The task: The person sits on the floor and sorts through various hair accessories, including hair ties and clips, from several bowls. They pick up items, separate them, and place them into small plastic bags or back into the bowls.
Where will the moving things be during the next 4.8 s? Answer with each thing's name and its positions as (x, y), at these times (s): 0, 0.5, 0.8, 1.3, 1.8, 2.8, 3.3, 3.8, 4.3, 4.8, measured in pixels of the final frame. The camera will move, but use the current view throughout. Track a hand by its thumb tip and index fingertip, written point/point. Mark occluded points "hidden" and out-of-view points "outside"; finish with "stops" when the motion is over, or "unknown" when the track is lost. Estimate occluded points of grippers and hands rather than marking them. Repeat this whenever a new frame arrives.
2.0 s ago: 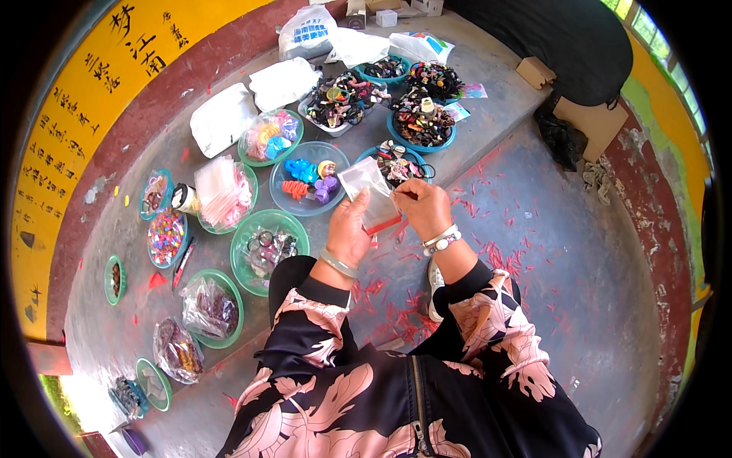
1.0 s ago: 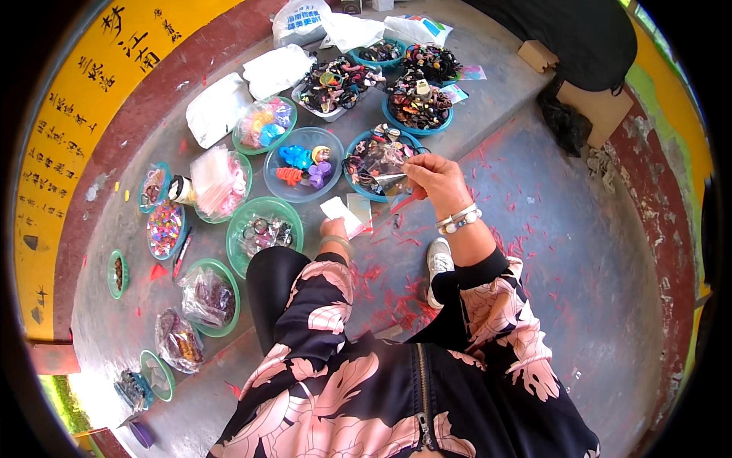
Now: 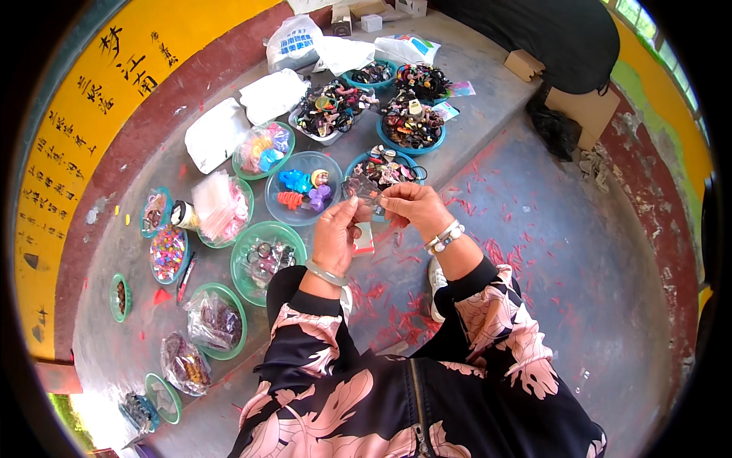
small clear plastic bag with red strip: (368, 197) (372, 188) (385, 193) (381, 205) (373, 227) (382, 196) (378, 202) (376, 201) (380, 207) (376, 202)
left hand: (351, 201)/(361, 201) (358, 206)/(365, 204) (364, 207)/(356, 192) (370, 213)/(372, 212) (370, 214)/(386, 219) (368, 207)/(374, 203) (373, 210)/(375, 203) (367, 207)/(373, 205) (379, 213)/(381, 211) (362, 205)/(362, 201)
right hand: (385, 201)/(385, 205) (404, 182)/(402, 182) (415, 185)/(411, 186) (402, 200)/(397, 200) (379, 216)/(362, 211) (390, 204)/(393, 203) (385, 215)/(391, 212) (383, 212)/(387, 208) (390, 205)/(390, 200) (389, 194)/(390, 194)

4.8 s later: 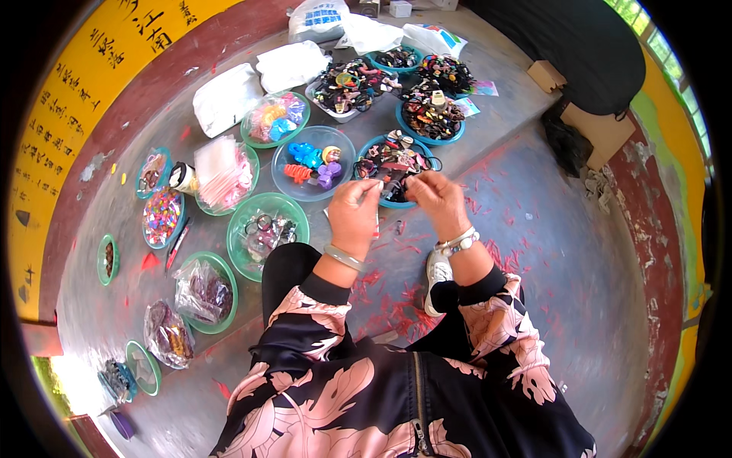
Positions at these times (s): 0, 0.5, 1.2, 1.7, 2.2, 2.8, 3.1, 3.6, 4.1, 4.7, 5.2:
small clear plastic bag with red strip: (393, 187) (407, 171) (398, 184) (399, 184) (395, 185) (396, 192) (398, 193) (407, 217) (409, 226) (403, 219) (400, 216)
left hand: (379, 189)/(379, 184) (407, 202)/(402, 178) (389, 192)/(393, 189) (393, 194)/(395, 190) (393, 195)/(396, 193) (391, 197)/(392, 192) (396, 204)/(396, 195) (404, 224)/(405, 217) (406, 240)/(404, 231) (404, 228)/(409, 217) (398, 212)/(404, 211)
right hand: (408, 181)/(408, 181) (418, 178)/(408, 181) (409, 196)/(407, 198) (407, 201)/(408, 202) (406, 206)/(406, 203) (408, 195)/(407, 186) (411, 200)/(408, 189) (413, 215)/(414, 211) (414, 222)/(414, 221) (413, 220)/(411, 219) (412, 220)/(404, 208)

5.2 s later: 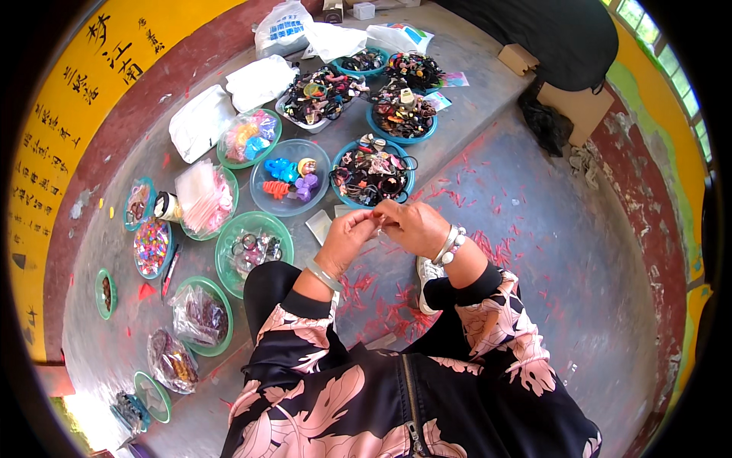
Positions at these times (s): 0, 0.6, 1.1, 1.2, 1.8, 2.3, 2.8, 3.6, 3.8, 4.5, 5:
small clear plastic bag with red strip: (376, 221) (343, 217) (286, 177) (289, 183) (296, 178) (289, 176) (227, 185) (249, 184) (254, 177) (281, 171) (288, 171)
long pink hair clip: hidden hidden hidden hidden hidden (366, 178) (351, 182) (367, 149) hidden hidden hidden
left hand: (374, 218)/(381, 215) (344, 206)/(354, 207) (284, 180)/(291, 174) (288, 182)/(296, 177) (294, 182)/(303, 178) (292, 179)/(300, 175) (233, 186)/(238, 180) (247, 183)/(253, 178) (257, 179)/(262, 175) (280, 175)/(286, 169) (287, 174)/(293, 170)
right hand: (389, 224)/(379, 213) (364, 229)/(346, 204) (381, 163)/(375, 158) (380, 165)/(374, 163) (343, 193)/(354, 188) (382, 176)/(384, 184) (361, 180)/(368, 187) (374, 150)/(370, 149) (375, 158)/(369, 151) (369, 167)/(364, 166) (409, 149)/(406, 149)

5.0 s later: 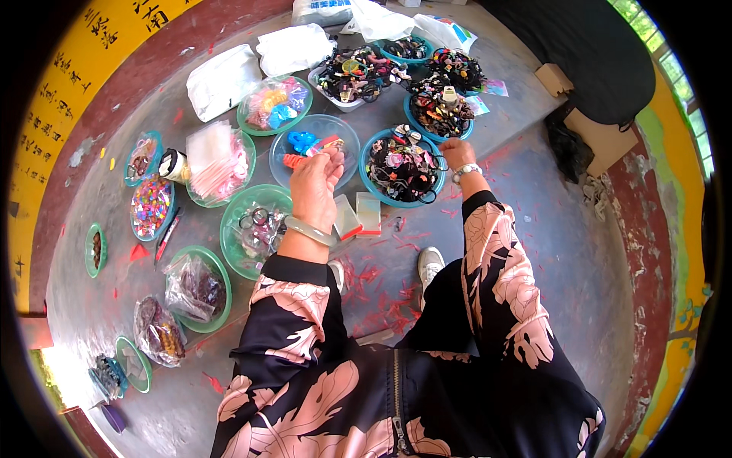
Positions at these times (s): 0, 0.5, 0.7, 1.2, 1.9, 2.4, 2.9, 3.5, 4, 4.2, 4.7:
small clear plastic bag with red strip: (325, 150) (326, 151) (324, 151) (326, 151) (330, 151) (361, 161) (381, 172) (393, 187) (400, 189) stops
hair ties with white and pink ornaments: hidden hidden hidden (405, 150) (410, 146) (457, 158) (441, 161) (426, 163) (414, 172) (410, 177) (413, 179)
left hand: (323, 153)/(330, 150) (325, 156)/(333, 152) (323, 154)/(330, 151) (326, 155)/(333, 151) (328, 154)/(336, 151) (358, 162)/(366, 159) (380, 169)/(385, 167) (400, 181)/(403, 183) (400, 181)/(409, 185) stops
right hand: (443, 149)/(440, 148) (395, 167)/(398, 155) (406, 157)/(407, 152) (409, 152)/(409, 149) (419, 142)/(418, 138) (466, 143)/(466, 144) (445, 157)/(442, 150) (440, 151)/(435, 144) (421, 171)/(423, 157) (420, 179)/(420, 164) (420, 188)/(425, 183)

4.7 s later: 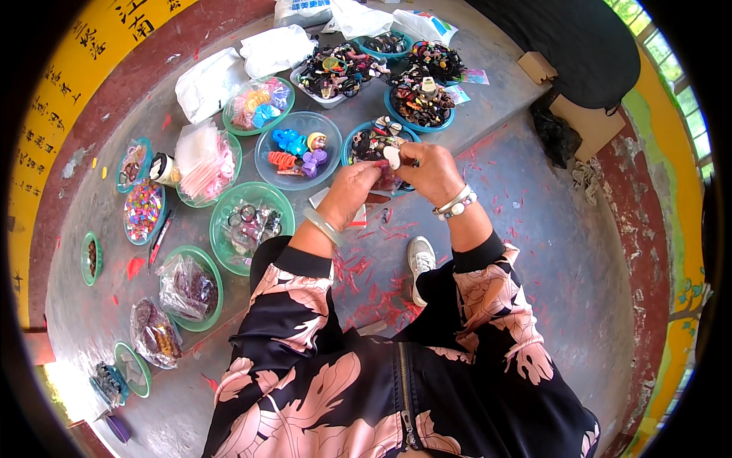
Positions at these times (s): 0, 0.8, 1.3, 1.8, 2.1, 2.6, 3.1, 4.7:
hair ties with white and pink ornaments: (390, 164) (395, 170) (395, 175) (393, 177) (393, 176) (390, 181) (388, 187) (383, 184)
right hand: (398, 172)/(402, 167) (396, 172)/(394, 147) (404, 161)/(399, 158) (402, 164)/(397, 148) (404, 164)/(396, 150) (396, 172)/(390, 166) (395, 169)/(388, 161) (396, 175)/(390, 168)

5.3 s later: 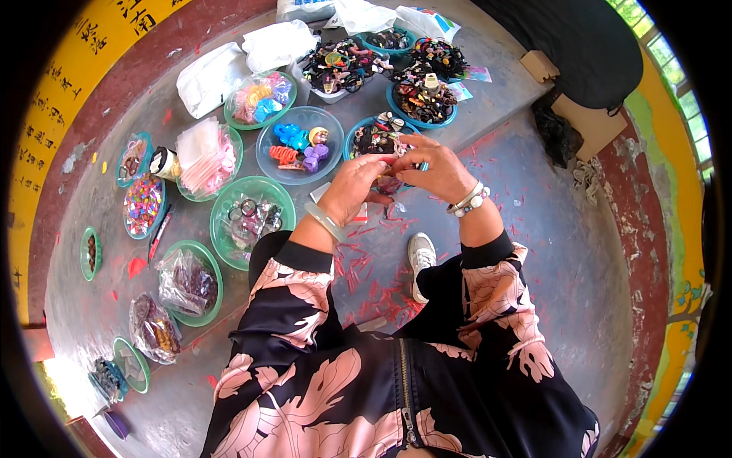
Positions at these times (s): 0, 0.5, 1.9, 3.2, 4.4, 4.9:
small clear plastic bag with red strip: (387, 180) (386, 180) (394, 155) (403, 148) (390, 152) (393, 155)
hair ties with white and pink ornaments: (387, 183) (384, 184) (394, 166) (402, 161) (393, 166) (395, 168)
left hand: (383, 160)/(398, 159) (382, 160)/(396, 160) (382, 153)/(386, 147) (395, 168)/(397, 158) (369, 146)/(380, 145) (372, 147)/(383, 144)
right hand: (403, 175)/(398, 168) (399, 185)/(393, 177) (407, 145)/(402, 144) (425, 135)/(419, 137) (410, 143)/(407, 140) (412, 145)/(408, 146)

